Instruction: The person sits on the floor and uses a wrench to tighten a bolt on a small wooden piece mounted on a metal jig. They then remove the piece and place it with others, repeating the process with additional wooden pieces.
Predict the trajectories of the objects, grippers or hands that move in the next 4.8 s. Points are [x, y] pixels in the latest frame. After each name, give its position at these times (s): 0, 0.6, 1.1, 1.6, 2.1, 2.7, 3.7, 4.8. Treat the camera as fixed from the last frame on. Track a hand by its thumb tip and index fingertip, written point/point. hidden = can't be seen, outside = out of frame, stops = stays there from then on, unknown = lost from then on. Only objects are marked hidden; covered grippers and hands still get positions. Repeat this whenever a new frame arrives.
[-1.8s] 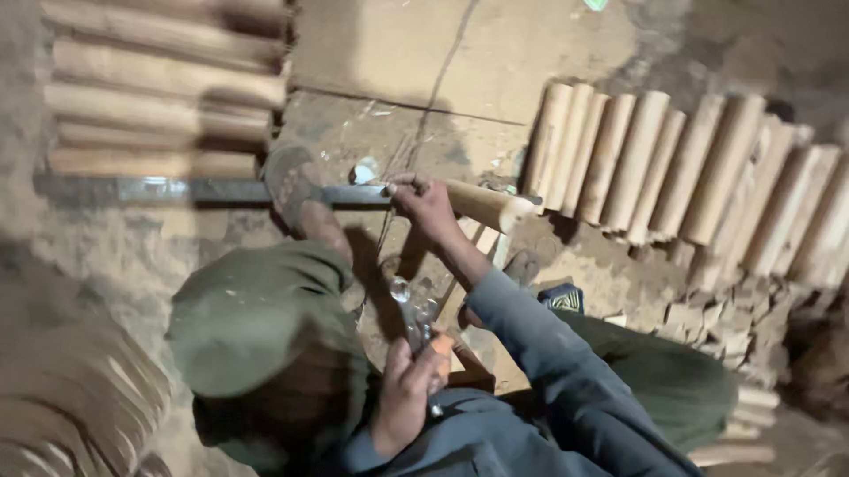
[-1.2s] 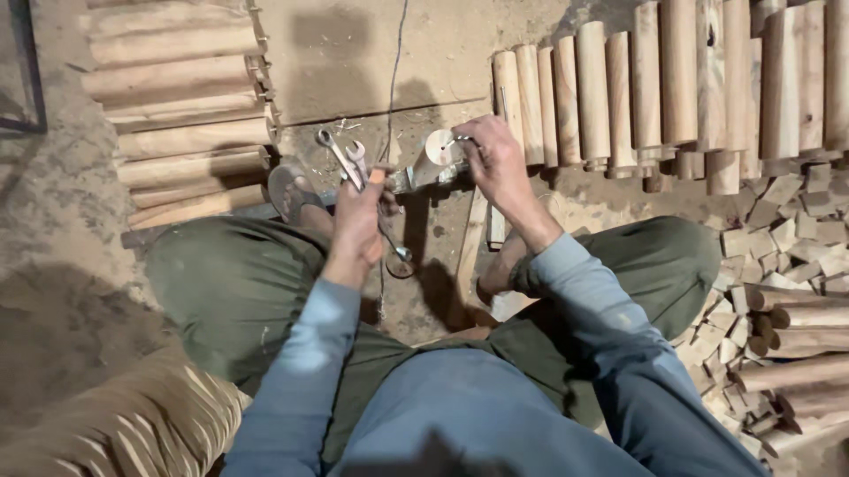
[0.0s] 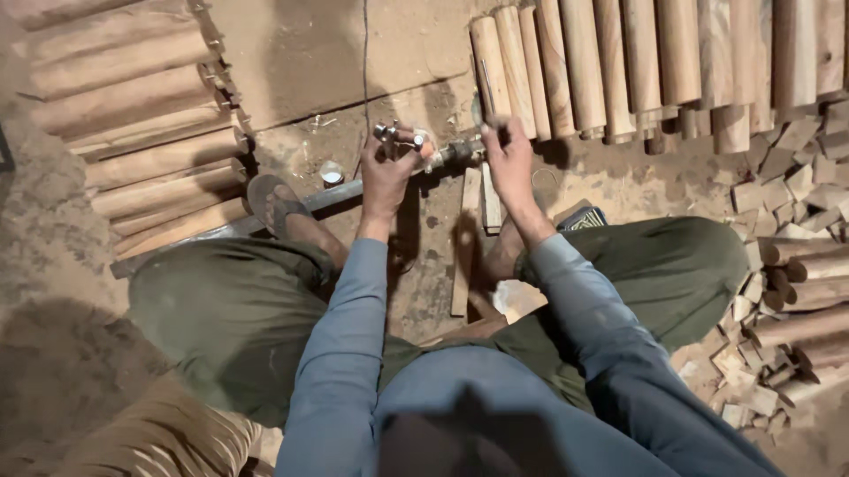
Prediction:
flat wooden plank: [466, 241] [456, 234] [554, 172] [472, 225] [490, 244] [510, 233] [504, 191] [482, 185]
long ring spanner: [393, 135] [383, 139] [400, 120] [403, 123] [403, 132] [406, 185] [411, 174] [422, 197]
short open-ended wrench: [417, 139] [411, 143] [422, 125] [418, 130] [422, 139] [402, 169] [405, 156] [422, 187]
left hand: [421, 146]/[411, 136] [417, 146]/[407, 123] [431, 137]/[421, 126] [432, 136]/[423, 124] [433, 143]/[424, 129] [399, 132]/[413, 133] [414, 129]/[411, 117] [453, 173]/[430, 152]
right hand: [485, 132]/[488, 124] [445, 235]/[464, 222] [519, 211]/[520, 195] [469, 254]/[494, 198] [484, 265]/[503, 209] [470, 259]/[485, 222] [471, 232]/[487, 194] [498, 208]/[487, 145]

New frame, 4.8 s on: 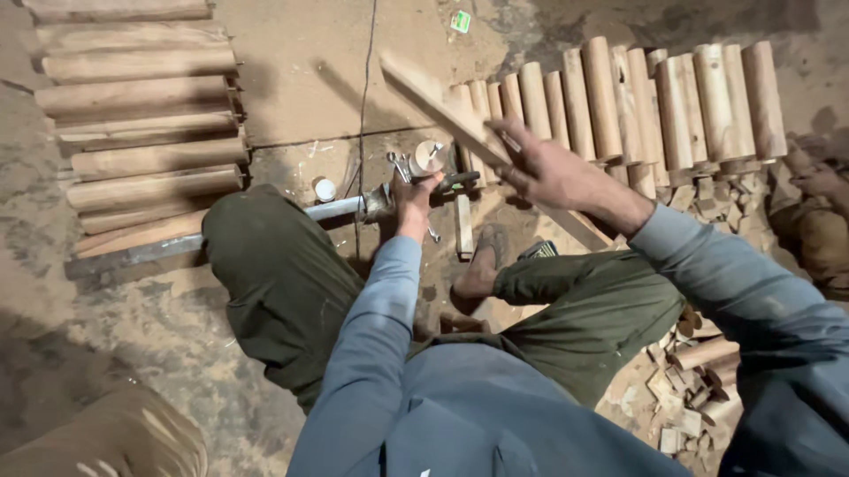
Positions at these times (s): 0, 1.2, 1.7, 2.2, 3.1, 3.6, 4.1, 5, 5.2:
flat wooden plank: [494, 150] [740, 107] [629, 91] [495, 178] [433, 256] stops
long ring spanner: [413, 199] [412, 197] [411, 194] [411, 189] [448, 203] [645, 176] [494, 120] [490, 168] [489, 166]
short open-ended wrench: [413, 189] [412, 189] [409, 184] [408, 177] [436, 196] [423, 186] [425, 203] [432, 208] [433, 210]
left hand: [442, 176]/[421, 159] [438, 174]/[420, 158] [436, 171]/[417, 151] [433, 168]/[420, 165] [458, 196]/[449, 193] [430, 181]/[427, 173] [427, 184]/[417, 165] [437, 185]/[427, 165] [440, 183]/[429, 167]
right hand: [503, 173]/[493, 124] [676, 156]/[679, 117] [585, 174]/[611, 144] [489, 223]/[495, 216] [468, 221]/[465, 222] [651, 190]/[665, 186] [498, 130]/[487, 140] [455, 165]/[462, 169] [458, 166]/[460, 169]

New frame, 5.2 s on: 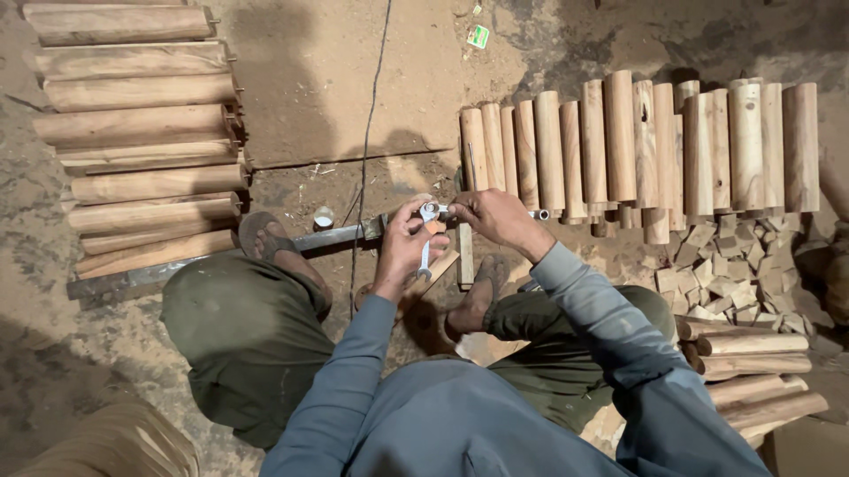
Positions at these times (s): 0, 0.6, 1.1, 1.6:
long ring spanner: [487, 212] [469, 230] [468, 228] [456, 226]
short open-ended wrench: [426, 246] [423, 245] [419, 242] [407, 240]
left hand: [435, 221]/[427, 200] [430, 225]/[425, 200] [425, 215]/[427, 198] [419, 210]/[421, 201]
right hand: [455, 209]/[457, 210] [454, 221]/[455, 222] [459, 226]/[455, 226] [469, 239]/[465, 244]

